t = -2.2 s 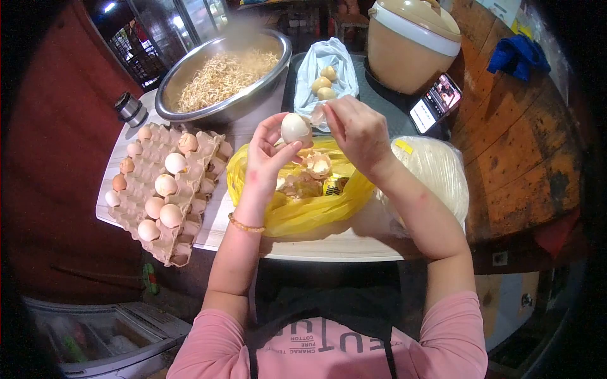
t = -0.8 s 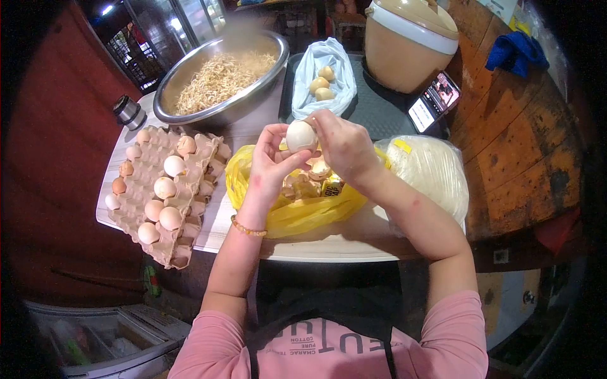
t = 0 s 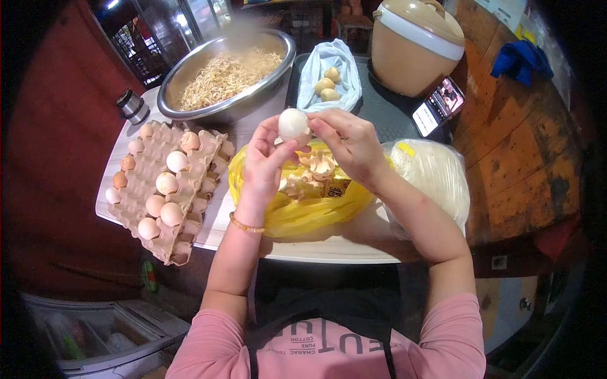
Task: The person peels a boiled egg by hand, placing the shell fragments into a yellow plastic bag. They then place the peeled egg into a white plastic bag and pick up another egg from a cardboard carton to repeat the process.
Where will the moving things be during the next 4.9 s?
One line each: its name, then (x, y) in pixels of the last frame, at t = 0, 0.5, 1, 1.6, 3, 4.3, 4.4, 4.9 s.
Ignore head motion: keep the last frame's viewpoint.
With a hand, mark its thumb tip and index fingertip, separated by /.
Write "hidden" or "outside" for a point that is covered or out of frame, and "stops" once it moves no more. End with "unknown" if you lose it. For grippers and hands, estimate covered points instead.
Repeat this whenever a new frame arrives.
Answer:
white boiled egg: (294, 126) (304, 136) (302, 129) (297, 128) (299, 133) (299, 133) (291, 129) (305, 136)
left hand: (290, 138)/(282, 112) (315, 150)/(290, 126) (307, 142)/(290, 121) (297, 140)/(292, 119) (308, 145)/(295, 126) (304, 144)/(295, 120) (295, 139)/(290, 117) (308, 149)/(302, 122)
right hand: (313, 124)/(310, 116) (318, 122)/(320, 125) (323, 118)/(324, 119) (314, 121)/(312, 119) (310, 125)/(306, 125) (322, 121)/(327, 121) (322, 120)/(328, 123) (314, 127)/(315, 118)

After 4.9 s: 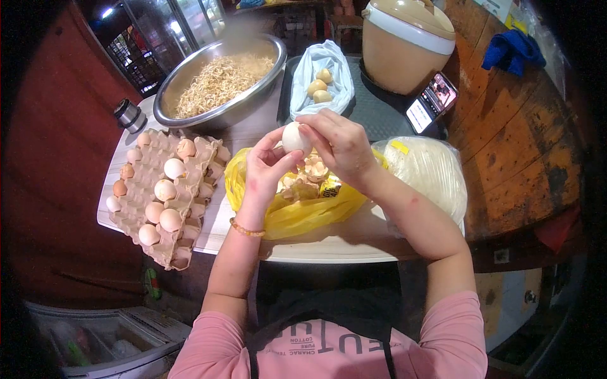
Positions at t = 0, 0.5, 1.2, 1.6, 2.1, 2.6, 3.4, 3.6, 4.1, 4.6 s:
left hand: (299, 151)/(293, 125) (299, 150)/(291, 122) (298, 145)/(289, 124) (292, 139)/(288, 131) (298, 142)/(285, 129) (297, 142)/(281, 127) (279, 136)/(278, 128) (287, 139)/(284, 131) (302, 146)/(295, 126) (303, 147)/(297, 125)
right hand: (304, 129)/(304, 121) (316, 118)/(318, 113) (301, 125)/(301, 117) (301, 135)/(302, 127) (308, 139)/(311, 131) (311, 124)/(309, 122) (294, 137)/(298, 119) (295, 135)/(300, 116) (304, 135)/(310, 133) (324, 107)/(322, 111)

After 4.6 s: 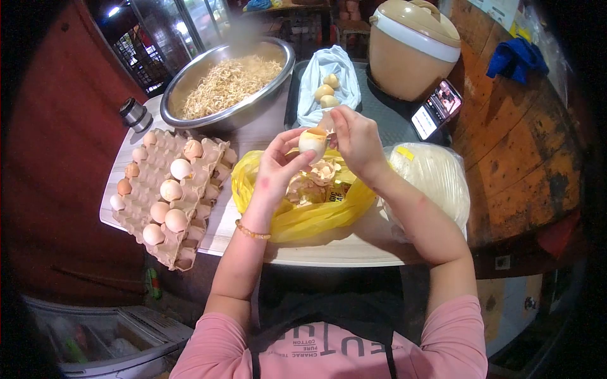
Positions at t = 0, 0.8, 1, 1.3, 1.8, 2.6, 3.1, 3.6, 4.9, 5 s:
white boiled egg: (312, 143) (296, 138) (295, 139) (295, 140) (296, 137) (298, 140) (298, 139) (299, 137) (310, 92) (331, 82)
left hand: (312, 151)/(305, 129) (300, 145)/(287, 127) (303, 146)/(286, 127) (306, 147)/(286, 129) (297, 141)/(283, 122) (298, 140)/(300, 127) (299, 139)/(297, 127) (298, 139)/(294, 124) (317, 86)/(303, 79) (340, 82)/(324, 69)
right hand: (333, 112)/(331, 116) (310, 133)/(315, 132) (313, 133)/(315, 131) (314, 137)/(314, 134) (324, 128)/(330, 129) (310, 134)/(310, 123) (314, 132)/(310, 123) (320, 123)/(322, 125) (308, 168)/(306, 159) (310, 169)/(307, 162)

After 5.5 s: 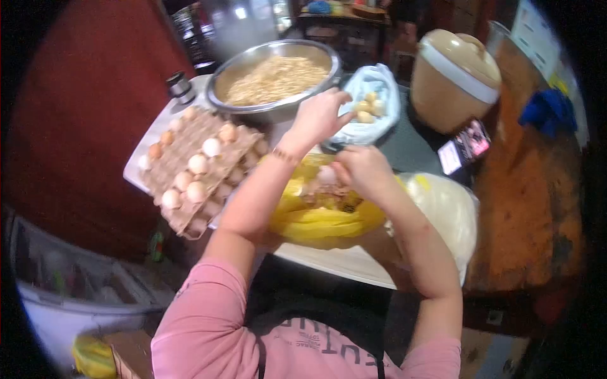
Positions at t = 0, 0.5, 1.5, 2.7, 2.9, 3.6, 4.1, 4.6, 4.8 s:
white boiled egg: (211, 147) (214, 147) (330, 154) (319, 162) stops
left hand: (353, 114)/(347, 100) (222, 152)/(209, 138) (322, 141)/(343, 146) (317, 150)/(329, 163) (317, 148)/(328, 162) (316, 146)/(327, 157) (310, 138)/(322, 155) (315, 141)/(323, 160) (314, 141)/(323, 160)
right hand: (336, 165)/(341, 163) (341, 163)/(343, 165) (324, 171)/(323, 127) (320, 168)/(312, 136) (319, 167)/(312, 135) (319, 164)/(312, 135) (325, 161)/(319, 146) (328, 164)/(328, 153) (330, 158)/(331, 150)

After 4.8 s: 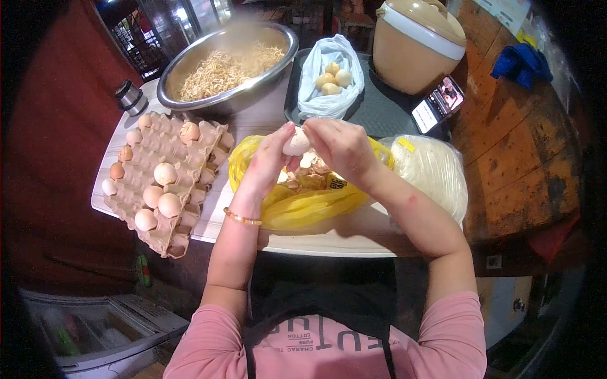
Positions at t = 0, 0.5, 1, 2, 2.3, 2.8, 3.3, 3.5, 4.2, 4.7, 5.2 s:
white boiled egg: (296, 141) (289, 138) (286, 134) (303, 127) (305, 128) (300, 126) (308, 132) (310, 131) (307, 129) (296, 124) (281, 119)
left hand: (289, 120)/(301, 139) (282, 118)/(296, 135) (291, 122)/(297, 130) (303, 136)/(297, 113) (301, 137)/(296, 116) (300, 134)/(294, 113) (309, 140)/(302, 119) (307, 140)/(304, 119) (302, 136)/(300, 116) (293, 131)/(290, 111) (272, 120)/(279, 108)
right hand: (310, 135)/(310, 126) (304, 137)/(301, 130) (304, 143)/(305, 134) (314, 122)/(312, 114) (319, 120)/(317, 113) (314, 122)/(314, 112) (321, 123)/(322, 118) (319, 123)/(326, 122) (326, 111)/(331, 108) (335, 103)/(341, 102) (322, 128)/(328, 127)

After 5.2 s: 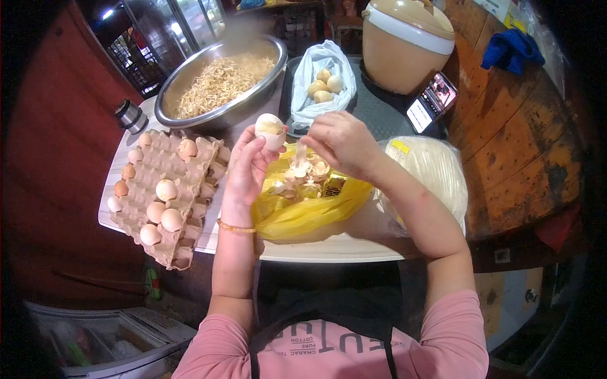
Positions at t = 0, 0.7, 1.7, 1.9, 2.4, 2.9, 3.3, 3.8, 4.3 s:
white boiled egg: (270, 132) (292, 143) (287, 141) (283, 136) (294, 146) (297, 147) (288, 140) (296, 144) (296, 148)
left hand: (261, 134)/(268, 121) (285, 146)/(288, 137) (277, 142)/(287, 130) (271, 138)/(284, 126) (280, 145)/(296, 136) (283, 147)/(298, 136) (273, 139)/(289, 128) (284, 143)/(297, 133) (292, 150)/(302, 141)
right hand: (310, 138)/(317, 136) (306, 133)/(310, 131) (321, 115)/(326, 116) (311, 131)/(313, 128) (299, 136)/(294, 120) (301, 134)/(300, 127) (306, 124)/(301, 115) (299, 131)/(295, 120) (301, 134)/(300, 128)

